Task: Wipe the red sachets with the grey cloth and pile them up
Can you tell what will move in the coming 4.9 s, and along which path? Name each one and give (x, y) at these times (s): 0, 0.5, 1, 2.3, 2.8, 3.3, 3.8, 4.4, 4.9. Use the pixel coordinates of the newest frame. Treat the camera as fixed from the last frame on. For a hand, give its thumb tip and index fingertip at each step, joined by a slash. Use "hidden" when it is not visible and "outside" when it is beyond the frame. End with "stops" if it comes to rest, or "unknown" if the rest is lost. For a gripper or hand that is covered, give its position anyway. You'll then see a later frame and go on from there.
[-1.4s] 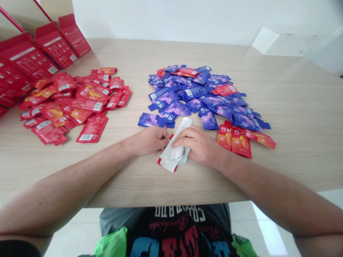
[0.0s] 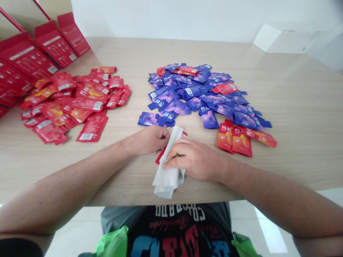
light grey folded cloth: (169, 166) (174, 148) (171, 156) (176, 146) (182, 137) (178, 141) (176, 147) (174, 169) (175, 166)
red sachet: (165, 151) (169, 152) (165, 151) (169, 152) (140, 118) hidden hidden hidden hidden
red sachet: (225, 136) (225, 136) (225, 136) (225, 136) (225, 136) (225, 136) (225, 136) (231, 136) (223, 125)
left hand: (170, 142)/(167, 148) (171, 142)/(168, 148) (170, 143)/(167, 149) (171, 142)/(168, 147) (135, 111)/(131, 116) (54, 66)/(59, 76) (151, 91)/(150, 93) (228, 135)/(224, 141) (226, 119)/(221, 119)
right hand: (177, 161)/(166, 163) (180, 153)/(169, 153) (180, 155)/(168, 155) (183, 146)/(172, 145) (191, 134)/(179, 128) (189, 137)/(176, 133) (187, 143)/(175, 140) (182, 161)/(172, 158) (183, 162)/(172, 159)

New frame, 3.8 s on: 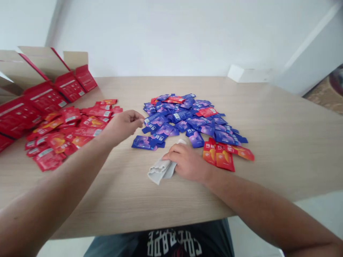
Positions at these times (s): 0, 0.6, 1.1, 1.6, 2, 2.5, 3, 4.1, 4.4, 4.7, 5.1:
light grey folded cloth: (163, 166) (161, 187) (163, 184) (161, 191) (161, 166) (159, 174) (162, 163) (156, 178) (160, 168) (164, 161) (162, 167)
red sachet: (210, 152) (212, 153) (202, 143) (177, 154) (157, 162) (155, 167) stops
left hand: (142, 121)/(143, 122) (209, 152)/(205, 158) (203, 139)/(198, 139) unknown
right hand: (173, 162)/(162, 160) (169, 179)/(160, 177) (170, 179)/(160, 178) (169, 185)/(159, 184) (169, 164)/(158, 163) (165, 169)/(158, 170) (169, 164)/(159, 164) (162, 174)/(154, 174) (166, 169)/(157, 169) (169, 166)/(158, 165) (167, 168)/(158, 169)

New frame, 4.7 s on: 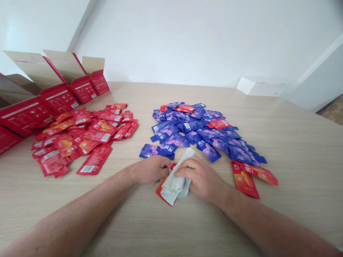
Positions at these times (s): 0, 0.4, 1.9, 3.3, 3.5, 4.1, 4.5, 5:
light grey folded cloth: (177, 178) (176, 185) (173, 190) (174, 187) (178, 177) (172, 185) (173, 185) (175, 203)
red sachet: (168, 184) (165, 183) (165, 182) (166, 183) (168, 187) (171, 176) (172, 176) (168, 183)
right hand: (183, 184)/(172, 183) (181, 187)/(171, 187) (181, 188)/(171, 188) (185, 183)/(172, 181) (186, 180)/(172, 177) (177, 190)/(166, 186) (177, 191)/(166, 187) (181, 199)/(171, 198)

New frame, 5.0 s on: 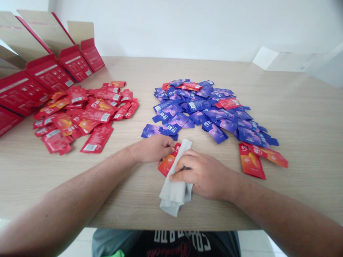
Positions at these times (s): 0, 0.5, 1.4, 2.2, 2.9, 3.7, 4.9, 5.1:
light grey folded cloth: (176, 181) (184, 156) (173, 168) (184, 162) (185, 159) (206, 136) (203, 138) (200, 140)
red sachet: (170, 161) (170, 162) (174, 152) (170, 161) (171, 163) (161, 144) (174, 164) (174, 164)
left hand: (173, 153)/(172, 156) (175, 152)/(171, 156) (176, 154)/(173, 159) (175, 152)/(173, 156) (175, 153)/(172, 157) (161, 139)/(156, 144) (177, 159)/(172, 154) (175, 152)/(171, 155)
right hand: (183, 177)/(173, 176) (191, 161)/(179, 159) (179, 169)/(169, 165) (194, 166)/(180, 166) (197, 159)/(182, 158) (207, 135)/(204, 129) (206, 137)/(201, 130) (204, 138)/(198, 132)

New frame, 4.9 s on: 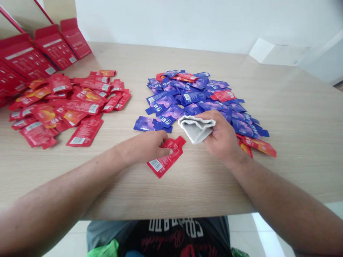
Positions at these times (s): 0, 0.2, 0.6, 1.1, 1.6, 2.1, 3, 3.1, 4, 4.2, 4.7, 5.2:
light grey folded cloth: (196, 128) (193, 131) (175, 143) (166, 165) (166, 165) (171, 151) (170, 163) (174, 154) (180, 166) (178, 160) (172, 154) (170, 161)
red sachet: (167, 156) (166, 156) (167, 157) (162, 151) (162, 151) (170, 152) (163, 152) (165, 152) (167, 154) (166, 153) (168, 156) (164, 152)
left hand: (170, 151)/(165, 146) (168, 144)/(164, 147) (167, 145)/(167, 149) (170, 143)/(167, 148) (169, 144)/(168, 149) (168, 143)/(167, 147) (170, 145)/(168, 150) stops
right hand: (199, 127)/(193, 120) (196, 128)/(191, 122) (183, 144)/(174, 140) (173, 161)/(164, 162) (170, 164)/(161, 165) (174, 156)/(165, 156) (176, 162)/(166, 162) (178, 157)/(168, 156) (189, 164)/(175, 166) (187, 159)/(175, 160) (177, 158)/(168, 156) (177, 160)/(168, 158)

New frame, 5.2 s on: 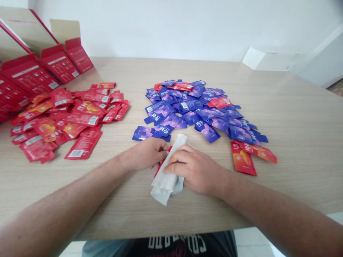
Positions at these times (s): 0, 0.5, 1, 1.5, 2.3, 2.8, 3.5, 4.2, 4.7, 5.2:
light grey folded cloth: (169, 173) (172, 162) (174, 163) (178, 156) (173, 188) (167, 175) (166, 182) (176, 161) (175, 167) (170, 177)
red sachet: (163, 163) (168, 167) (165, 171) (168, 169) (168, 159) (170, 152) (166, 160) (168, 169) (170, 156) (167, 159)
right hand: (176, 171)/(166, 170) (178, 166)/(168, 165) (184, 159)/(172, 159) (188, 157)/(175, 156) (180, 185)/(175, 183) (173, 173)/(165, 170) (172, 180)/(164, 178) (185, 159)/(174, 158) (182, 169)/(175, 166) (179, 171)/(172, 169)

